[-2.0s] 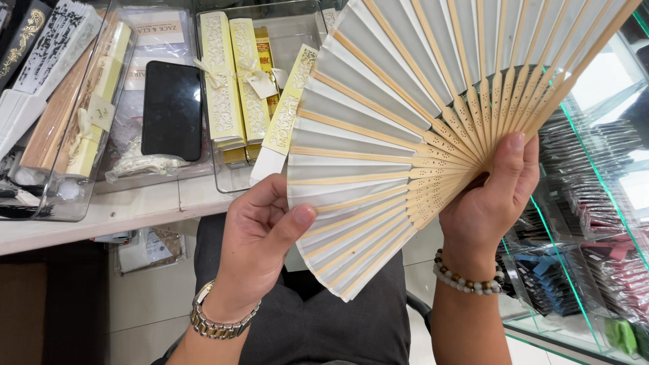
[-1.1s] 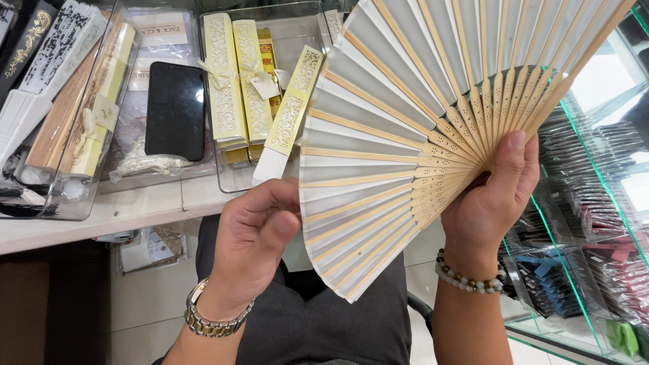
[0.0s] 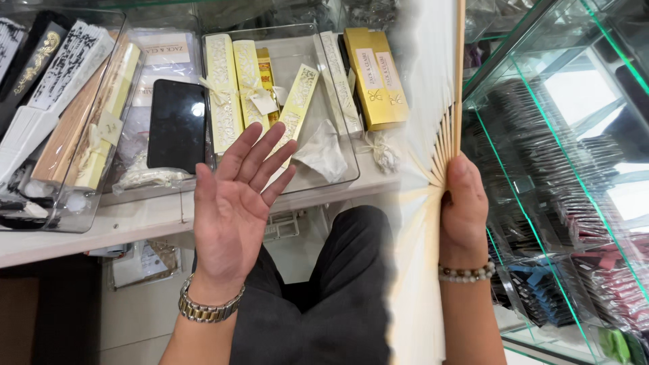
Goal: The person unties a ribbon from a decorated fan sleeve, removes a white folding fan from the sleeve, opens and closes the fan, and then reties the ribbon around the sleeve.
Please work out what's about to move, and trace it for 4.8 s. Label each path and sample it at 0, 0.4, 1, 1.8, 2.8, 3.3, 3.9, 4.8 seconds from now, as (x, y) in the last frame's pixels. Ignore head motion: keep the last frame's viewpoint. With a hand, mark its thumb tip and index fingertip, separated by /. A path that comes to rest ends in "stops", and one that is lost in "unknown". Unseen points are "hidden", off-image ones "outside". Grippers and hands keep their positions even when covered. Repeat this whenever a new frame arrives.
white folding fan with bamboo ribs: (428, 180) (410, 168) (373, 159) (370, 161) (359, 106) (313, 149) (328, 137) (401, 178)
left hand: (200, 167)/(259, 127) (193, 169)/(254, 129) (199, 164)/(257, 125) (213, 161)/(265, 127) (360, 237)/(337, 164) (327, 153)/(323, 108) (343, 123)/(364, 109) (403, 190)/(399, 174)
right hand: (460, 160)/(431, 154) (472, 165)/(449, 171) (445, 167)/(444, 191) (449, 162)/(426, 156) (420, 151)/(406, 141) (344, 233)/(349, 236) (371, 184)/(363, 201) (429, 181)/(431, 153)

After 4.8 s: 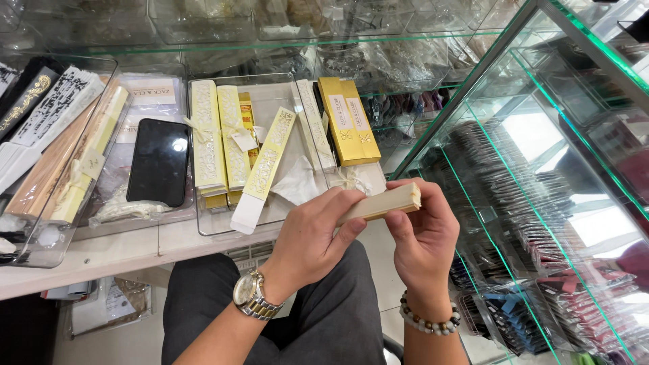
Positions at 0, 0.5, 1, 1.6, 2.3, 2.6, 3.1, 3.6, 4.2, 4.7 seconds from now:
white folding fan with bamboo ribs: (367, 208) (366, 218) (366, 226) (376, 247) (378, 255) (371, 243) (373, 250) (370, 252) (366, 262) (363, 260)
left hand: (368, 218)/(366, 205) (372, 229)/(367, 219) (372, 235)/(369, 231) (376, 255)/(377, 239) (377, 258)/(380, 241) (371, 251)/(373, 235) (379, 262)/(373, 251) (376, 262)/(367, 255) (381, 293)/(379, 260) (378, 277)/(373, 247)
right hand: (392, 210)/(394, 186) (398, 215)/(388, 190) (373, 225)/(370, 213) (375, 262)/(381, 233) (375, 264)/(380, 246) (381, 254)/(385, 230) (372, 263)/(374, 235) (369, 264)/(376, 241) (382, 272)/(366, 245) (374, 274)/(371, 241)

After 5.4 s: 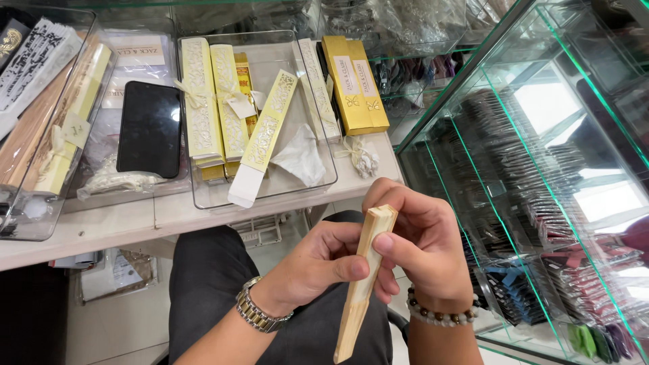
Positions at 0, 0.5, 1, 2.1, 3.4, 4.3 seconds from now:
white folding fan with bamboo ribs: (364, 276) (358, 275) (351, 266) (337, 260) (339, 257) (338, 255)
left hand: (367, 267)/(387, 262) (361, 266)/(385, 259) (355, 254)/(378, 253) (341, 242)/(362, 241) (348, 251)/(366, 245) (345, 244)/(361, 244)
right hand: (376, 235)/(374, 234) (371, 231)/(373, 239) (371, 233)/(361, 224) (354, 214)/(349, 218) (371, 204)/(349, 220) (351, 223)/(343, 215)

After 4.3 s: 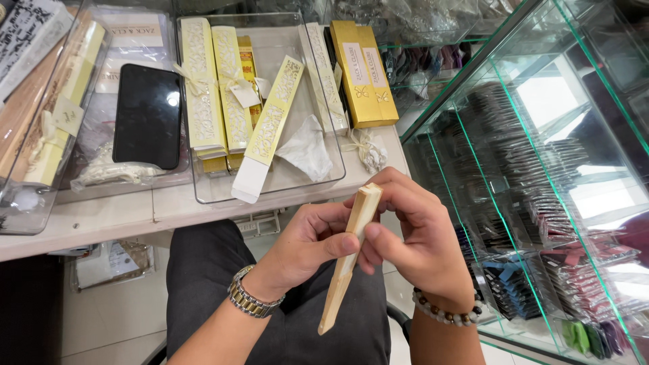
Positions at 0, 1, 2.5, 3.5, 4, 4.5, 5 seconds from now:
white folding fan with bamboo ribs: (349, 253) (348, 256) (337, 244) (344, 250) (342, 252) (339, 253) (324, 262)
left hand: (356, 242)/(371, 241) (355, 244)/(368, 239) (337, 230)/(360, 217) (349, 241)/(364, 226) (347, 247)/(365, 227) (346, 245)/(364, 227) (332, 251)/(348, 243)
right hand: (364, 222)/(355, 212) (353, 232)/(347, 220) (345, 251)/(325, 200) (343, 233)/(335, 219) (347, 222)/(336, 214) (357, 211)/(335, 211) (333, 220)/(339, 229)

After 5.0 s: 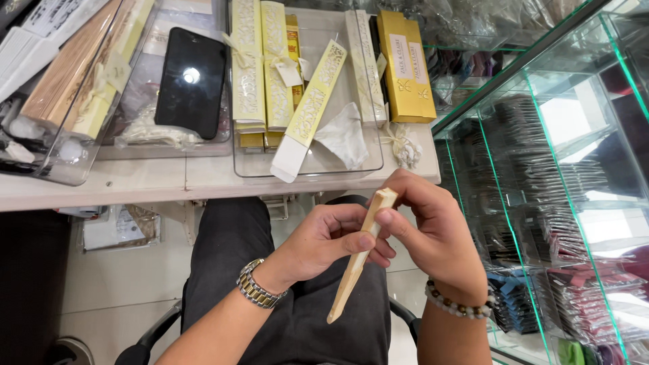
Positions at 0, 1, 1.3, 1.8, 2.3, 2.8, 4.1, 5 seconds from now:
white folding fan with bamboo ribs: (362, 250) (332, 215) (333, 217) (337, 231) (333, 230) (336, 223) (432, 204) (428, 187)
pale yellow decorated fan sleeve with white flap: (313, 102) (313, 102) (313, 102) (313, 102) (313, 102) (313, 102) (311, 101) (350, 84)
left hand: (371, 240)/(384, 235) (327, 229)/(336, 235) (334, 231)/(337, 215) (337, 245)/(335, 241) (342, 244)/(336, 238) (343, 239)/(339, 234) (285, 175)/(287, 165) (366, 114)/(343, 128)
right hand: (380, 209)/(381, 220) (347, 218)/(347, 207) (348, 219)/(355, 216) (329, 240)/(337, 236) (334, 235)/(343, 227) (333, 226)/(340, 219) (389, 227)/(406, 197) (399, 212)/(544, 129)

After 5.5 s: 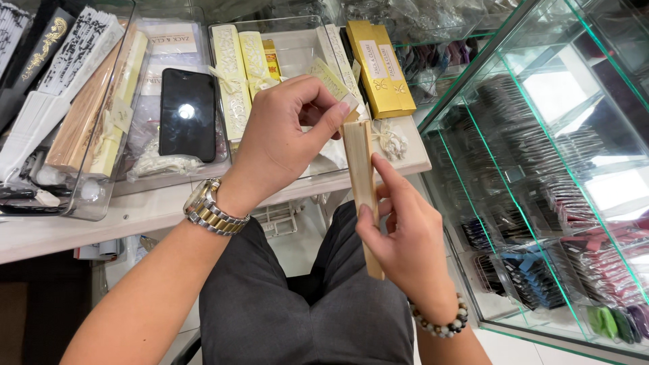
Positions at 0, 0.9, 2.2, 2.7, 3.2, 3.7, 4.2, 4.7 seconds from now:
white folding fan with bamboo ribs: (365, 198) (376, 214) (386, 216) (389, 218) (386, 211) (371, 194) hidden hidden
pale yellow decorated fan sleeve with white flap: (335, 86) (328, 90) (328, 92) (327, 97) (320, 101) (313, 94) (334, 110) (330, 105)
left hand: (348, 105)/(333, 125) (352, 132)/(336, 145) (353, 142)/(337, 153) (353, 152)/(338, 157) (357, 160)/(341, 164) (346, 139)/(326, 153) (363, 160)/(347, 167) (360, 163)/(341, 166)
right hand: (367, 208)/(376, 158) (381, 217)/(367, 164) (392, 211)/(370, 169) (393, 205)/(373, 170) (367, 211)/(367, 169) (424, 310)/(383, 221) (349, 174)/(365, 133) (357, 166)/(356, 137)

